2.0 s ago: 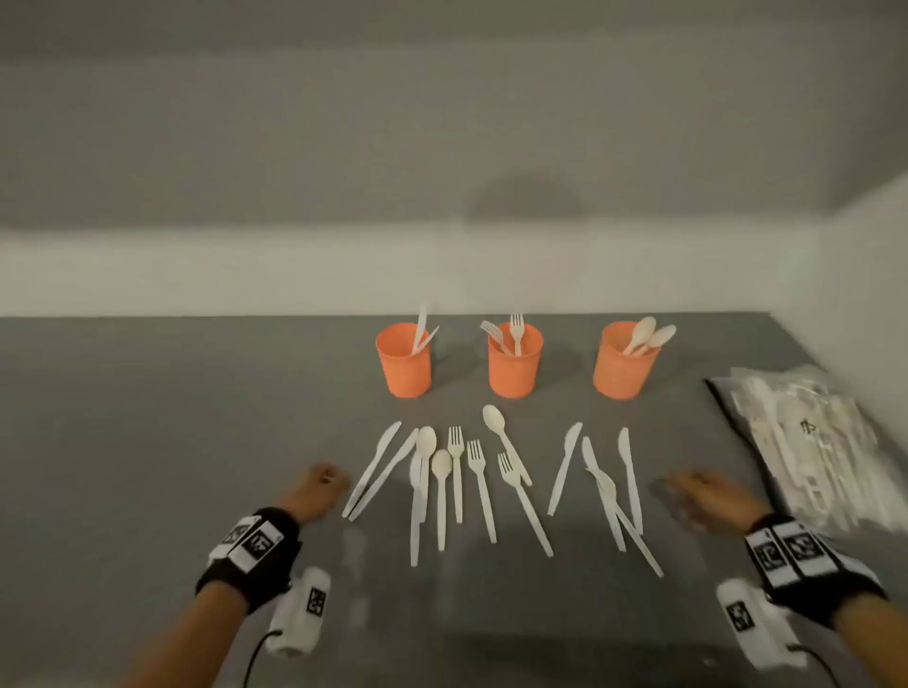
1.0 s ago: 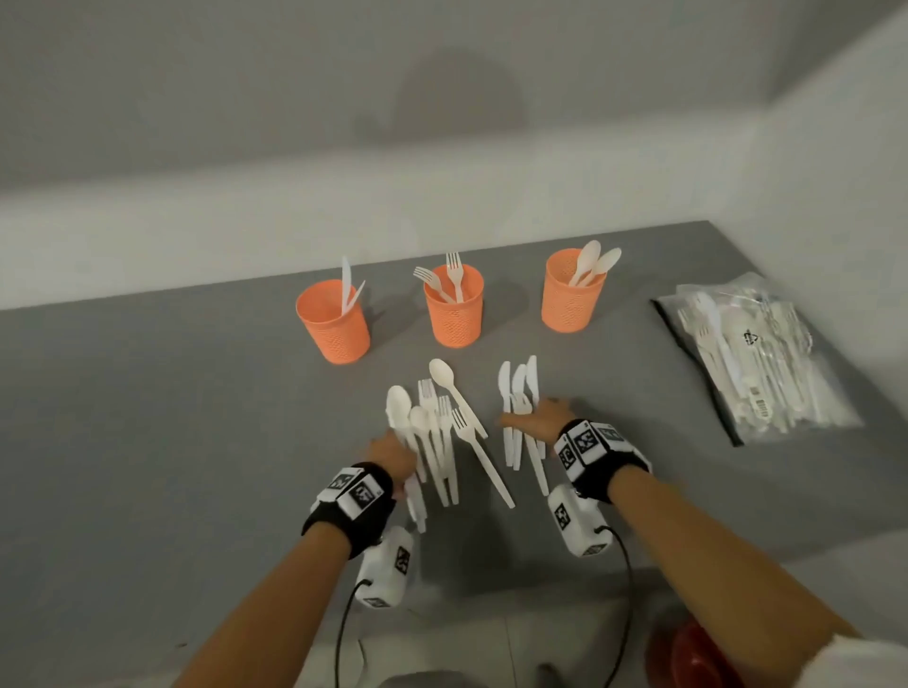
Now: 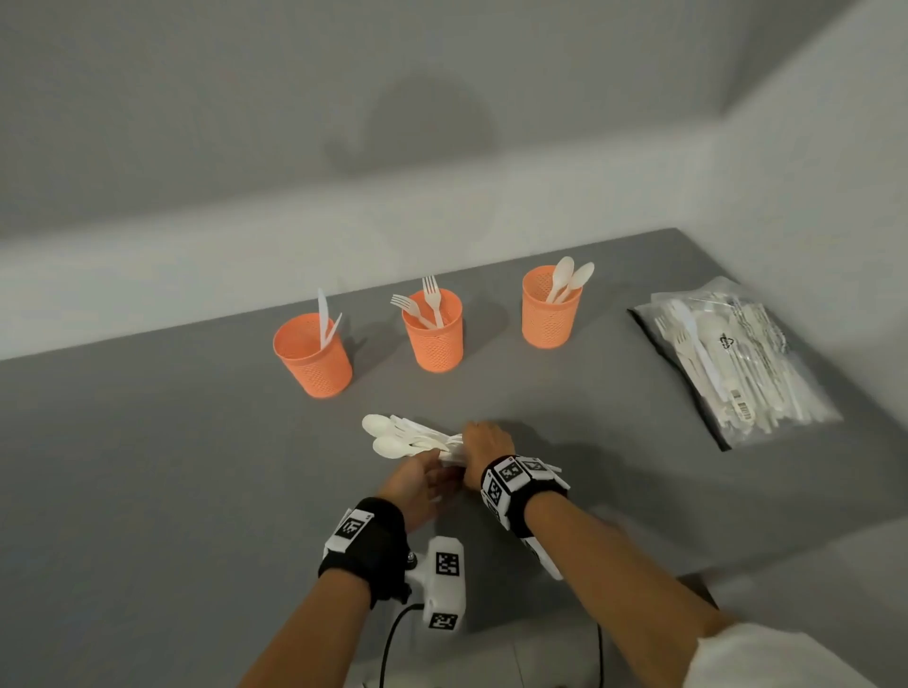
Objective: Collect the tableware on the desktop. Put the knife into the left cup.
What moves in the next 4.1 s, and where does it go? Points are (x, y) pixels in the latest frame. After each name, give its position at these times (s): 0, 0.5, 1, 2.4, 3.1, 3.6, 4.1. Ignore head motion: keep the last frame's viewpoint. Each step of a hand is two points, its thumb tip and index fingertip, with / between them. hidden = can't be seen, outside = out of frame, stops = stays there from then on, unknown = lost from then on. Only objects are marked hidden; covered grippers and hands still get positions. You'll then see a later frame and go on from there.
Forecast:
bunch of white plastic knives: (428, 436) (423, 452) (427, 452) (456, 350) (489, 313) (498, 305) (471, 339)
bunch of white plastic forks: (426, 443) (423, 460) (432, 457) (478, 353) (517, 310) (519, 312) (492, 339)
bunch of white plastic spoons: (414, 441) (416, 472) (430, 466) (472, 346) (510, 311) (520, 310) (493, 333)
left hand: (440, 453)/(458, 463) (357, 440)/(354, 442) (403, 427)/(418, 440) (429, 414)/(480, 430) (488, 339)/(515, 337) (503, 348)/(531, 346) (528, 385)/(529, 386)
right hand: (472, 473)/(472, 439) (471, 472)/(469, 456) (458, 474)/(463, 451) (433, 362)/(444, 339) (475, 325)/(481, 299) (486, 330)/(484, 321) (460, 361)/(435, 372)

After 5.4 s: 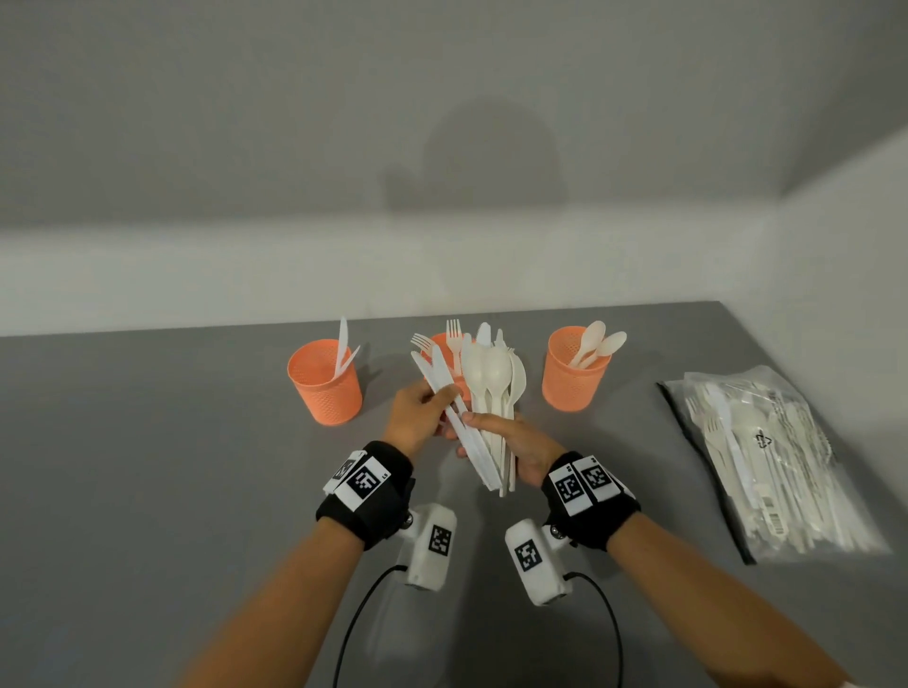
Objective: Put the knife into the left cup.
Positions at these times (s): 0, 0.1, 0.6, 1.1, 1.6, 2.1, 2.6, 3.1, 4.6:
bunch of white plastic knives: (454, 416) (443, 411) (427, 417) (433, 405) (422, 396) (443, 377) (400, 389) (411, 342) (402, 358)
bunch of white plastic forks: (501, 411) (501, 411) (493, 429) (482, 423) (506, 412) (504, 407) (501, 403) (498, 409) (492, 408)
bunch of white plastic spoons: (495, 409) (495, 408) (493, 424) (481, 420) (492, 410) (491, 405) (504, 403) (489, 406) (495, 408)
left hand: (449, 387)/(457, 392) (433, 378)/(446, 385) (470, 375)/(465, 401) (478, 382)/(470, 379) (454, 363)/(449, 380) (472, 380)/(468, 387) (413, 364)/(414, 369) (451, 342)/(439, 349) (439, 347)/(436, 360)
right hand: (460, 418)/(447, 408) (460, 419)/(445, 410) (465, 442)/(455, 448) (442, 441)/(443, 437) (461, 414)/(469, 416) (458, 410)/(456, 412) (472, 411)/(456, 400) (456, 418)/(445, 409) (460, 416)/(443, 404)

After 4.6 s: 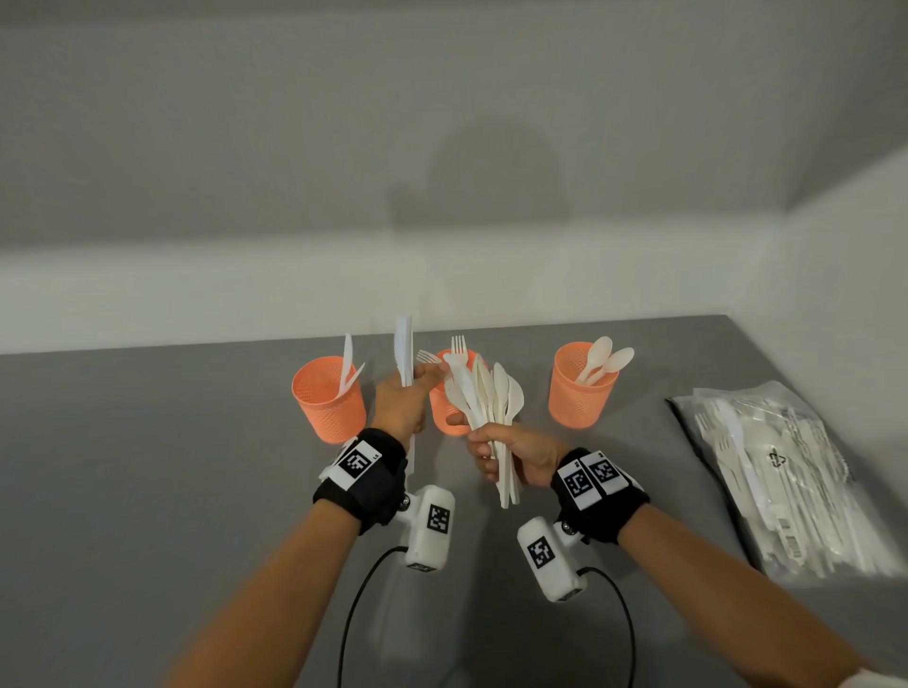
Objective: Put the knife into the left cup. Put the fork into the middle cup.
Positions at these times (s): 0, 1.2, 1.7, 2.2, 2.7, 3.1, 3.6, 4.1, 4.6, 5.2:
bunch of white plastic knives: (406, 376) (373, 425) (246, 311) (342, 370) stops
bunch of white plastic forks: (498, 426) (502, 423) (499, 411) (492, 421) (469, 397) (478, 407) (441, 435) (440, 402) (438, 408) (424, 421)
bunch of white plastic spoons: (501, 426) (495, 423) (505, 411) (497, 422) (470, 393) (484, 403) (487, 443) (490, 436) (494, 427) (498, 436)
left hand: (443, 364)/(440, 377) (381, 391)/(388, 416) (254, 278)/(277, 316) (330, 330)/(309, 325) (473, 395)/(457, 410) (456, 384)/(454, 400) (477, 395)/(479, 414) (481, 370)/(473, 385) (479, 393)/(474, 403) (421, 395)/(429, 398)
right hand: (465, 434)/(447, 422) (462, 410)/(467, 425) (467, 396)/(477, 413) (459, 414)/(474, 425) (451, 419)/(453, 408) (458, 432)/(480, 412) (445, 432)/(463, 453) (475, 434)/(467, 434) (468, 413)/(469, 429) (475, 420)/(465, 424)

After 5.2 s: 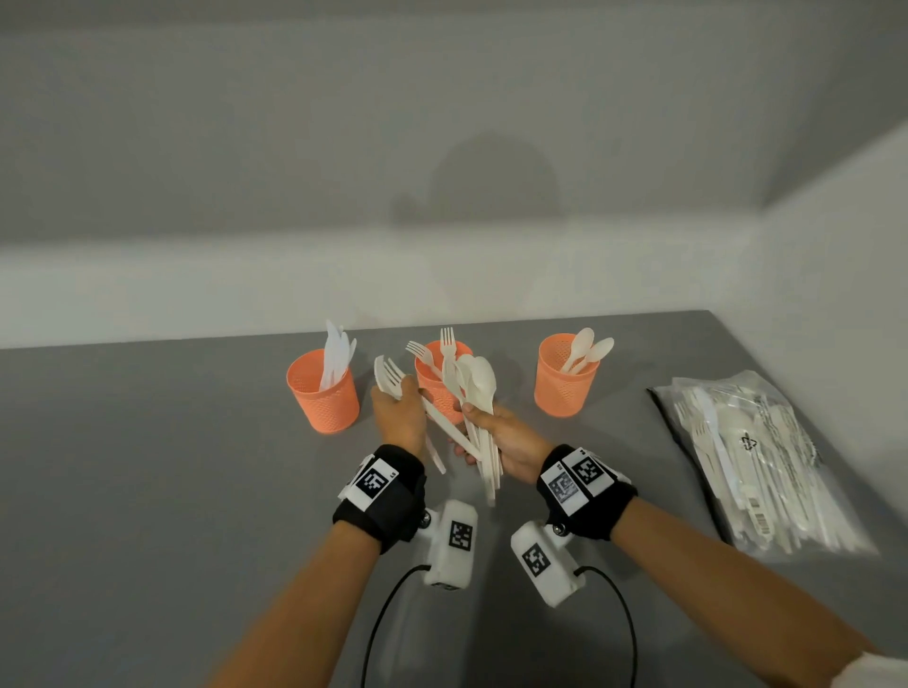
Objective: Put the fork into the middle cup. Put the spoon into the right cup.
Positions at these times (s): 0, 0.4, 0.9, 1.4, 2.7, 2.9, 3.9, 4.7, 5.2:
bunch of white plastic forks: (411, 404) (413, 430) (418, 409) (429, 424) (400, 402) (406, 405) (424, 401) (456, 389) (401, 316)
bunch of white plastic spoons: (481, 418) (488, 426) (493, 427) (495, 412) (495, 414) (486, 416) (488, 416) (507, 417) (597, 318)
left hand: (409, 380)/(416, 382) (431, 387)/(431, 409) (420, 388)/(437, 397) (454, 392)/(454, 403) (402, 370)/(415, 387) (435, 363)/(431, 390) (455, 380)/(458, 394) (491, 364)/(487, 380) (405, 269)/(417, 306)
right hand: (459, 404)/(450, 407) (466, 401)/(454, 411) (467, 411)/(456, 417) (473, 401)/(461, 401) (471, 400)/(449, 399) (464, 391)/(440, 399) (455, 386)/(438, 417) (479, 397)/(463, 378) (578, 277)/(591, 301)

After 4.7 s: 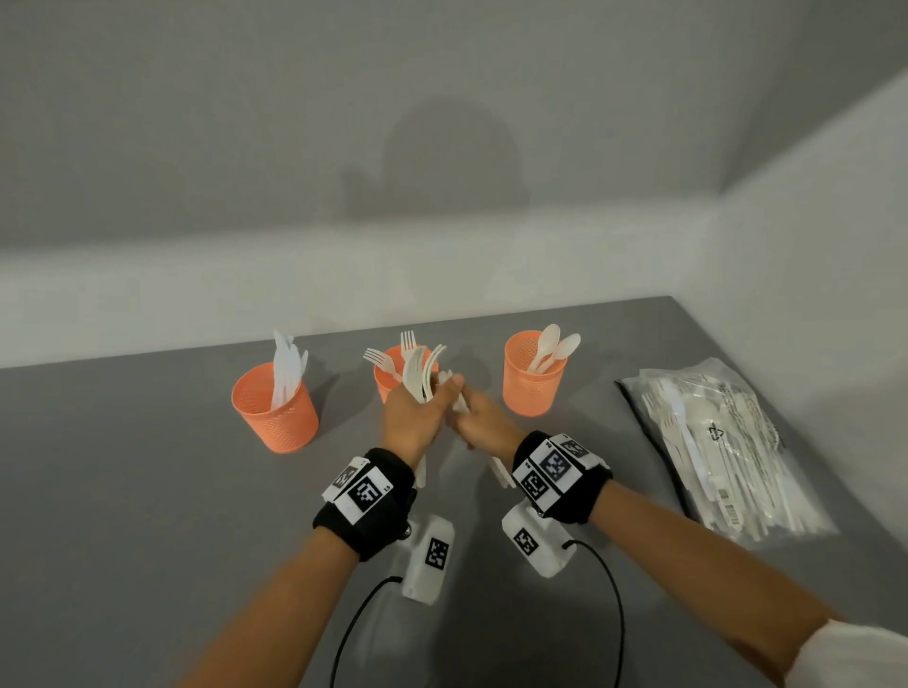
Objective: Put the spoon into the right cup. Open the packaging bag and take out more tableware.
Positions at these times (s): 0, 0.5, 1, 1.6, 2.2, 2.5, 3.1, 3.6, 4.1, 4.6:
bunch of white plastic forks: (418, 400) (355, 323) (395, 349) (407, 355) stops
bunch of white plastic spoons: (474, 426) (561, 316) (551, 335) (528, 347) stops
left hand: (453, 373)/(449, 391) (353, 274)/(369, 315) (406, 321)/(409, 342) (419, 329)/(393, 314) (356, 469)/(367, 478) unknown
right hand: (443, 408)/(425, 388) (540, 274)/(555, 299) (533, 315)/(541, 334) (523, 315)/(524, 299) (548, 412)/(552, 398) unknown

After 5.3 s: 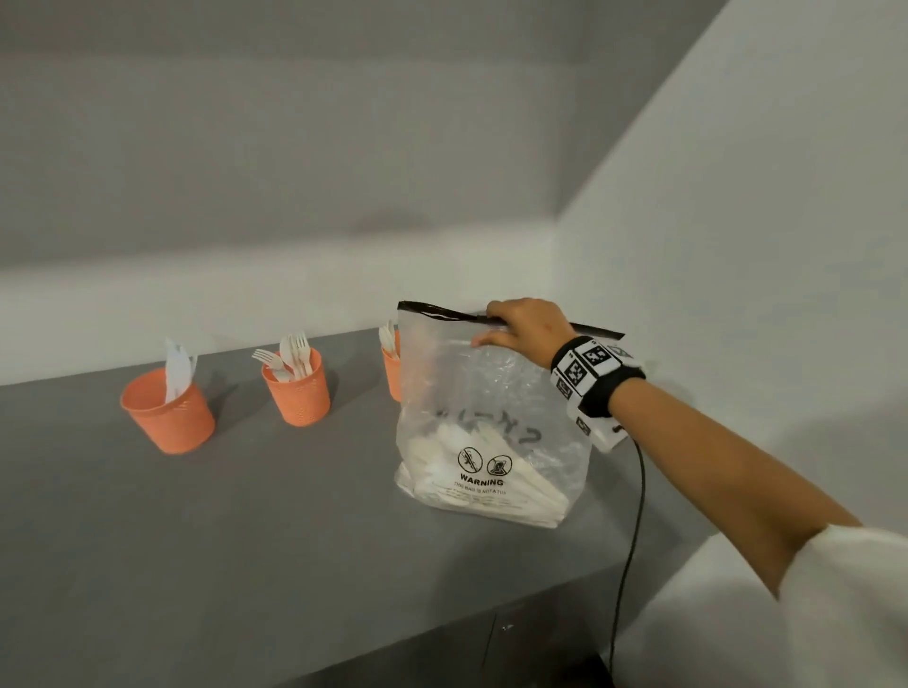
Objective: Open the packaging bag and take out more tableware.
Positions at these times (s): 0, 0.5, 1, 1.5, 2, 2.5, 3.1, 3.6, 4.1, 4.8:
clear zip bag of cutlery: hidden hidden (488, 429) (489, 421) (487, 430) (487, 436) (481, 432) (483, 434) (483, 451) (489, 460)

